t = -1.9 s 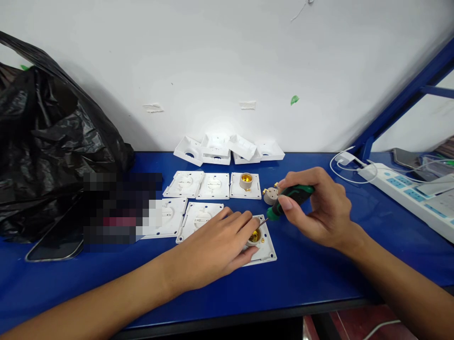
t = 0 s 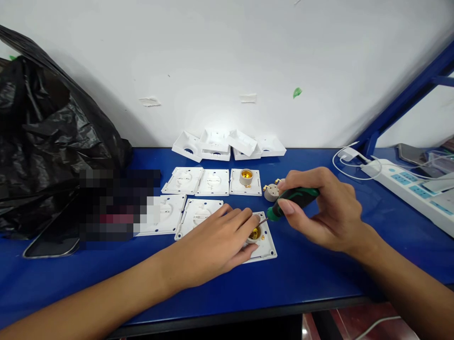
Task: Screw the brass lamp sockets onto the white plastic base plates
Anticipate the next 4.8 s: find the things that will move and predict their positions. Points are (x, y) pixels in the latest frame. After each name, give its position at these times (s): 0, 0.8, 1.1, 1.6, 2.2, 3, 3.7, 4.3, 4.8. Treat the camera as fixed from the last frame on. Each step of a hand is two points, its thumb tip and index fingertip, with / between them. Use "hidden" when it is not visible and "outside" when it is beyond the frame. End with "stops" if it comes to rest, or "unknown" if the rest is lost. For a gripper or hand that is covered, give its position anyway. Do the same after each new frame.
green and black screwdriver: (290, 202) (291, 206) (291, 209) (292, 213) (292, 215) (290, 216) (293, 220) (272, 201) (274, 211)
right hand: (278, 203)/(277, 197) (276, 213)/(275, 207) (277, 214)/(278, 211) (281, 217)/(278, 212) (279, 215)/(277, 214) (282, 215)/(280, 215) (283, 220)/(279, 219) (258, 207)/(257, 186) (293, 234)/(259, 186)

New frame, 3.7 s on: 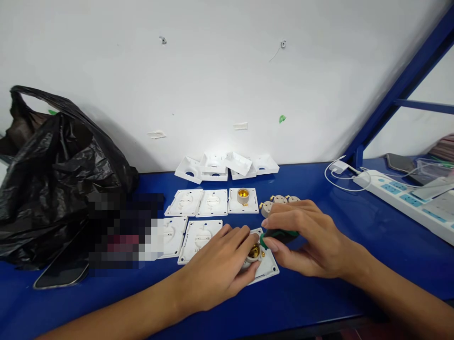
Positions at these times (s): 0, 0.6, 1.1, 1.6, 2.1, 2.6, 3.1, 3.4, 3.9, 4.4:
green and black screwdriver: (277, 237) (262, 220) (259, 230) (253, 225) (261, 232) (261, 236) (261, 237) (259, 237) (254, 237) hidden
left hand: (256, 260)/(253, 259) (252, 265)/(257, 248) (253, 265)/(258, 248) (253, 266)/(255, 253) (253, 264)/(250, 261) (253, 266)/(252, 259) (254, 266)/(254, 256) stops
right hand: (269, 238)/(266, 237) (251, 226)/(247, 208) (275, 249)/(246, 209) (257, 238)/(248, 203) (249, 236)/(249, 223) (257, 240)/(253, 225) (259, 244)/(255, 221) (257, 244)/(252, 221) (256, 242)/(246, 214) unknown

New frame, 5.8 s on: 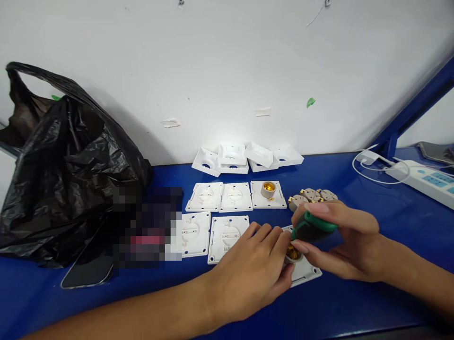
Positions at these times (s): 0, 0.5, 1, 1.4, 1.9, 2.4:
right hand: (296, 241)/(309, 203) (297, 243)/(310, 204) (297, 241)/(310, 206) (299, 244)/(308, 206) (296, 242)/(300, 199) (296, 243)/(305, 203)

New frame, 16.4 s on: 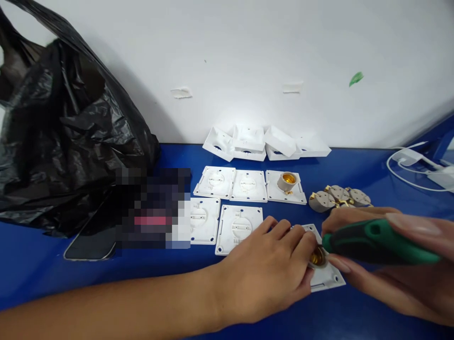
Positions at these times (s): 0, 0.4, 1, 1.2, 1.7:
right hand: (331, 257)/(314, 223) (340, 261)/(353, 228) (345, 249)/(396, 215) (347, 252)/(398, 215) (344, 251)/(379, 216)

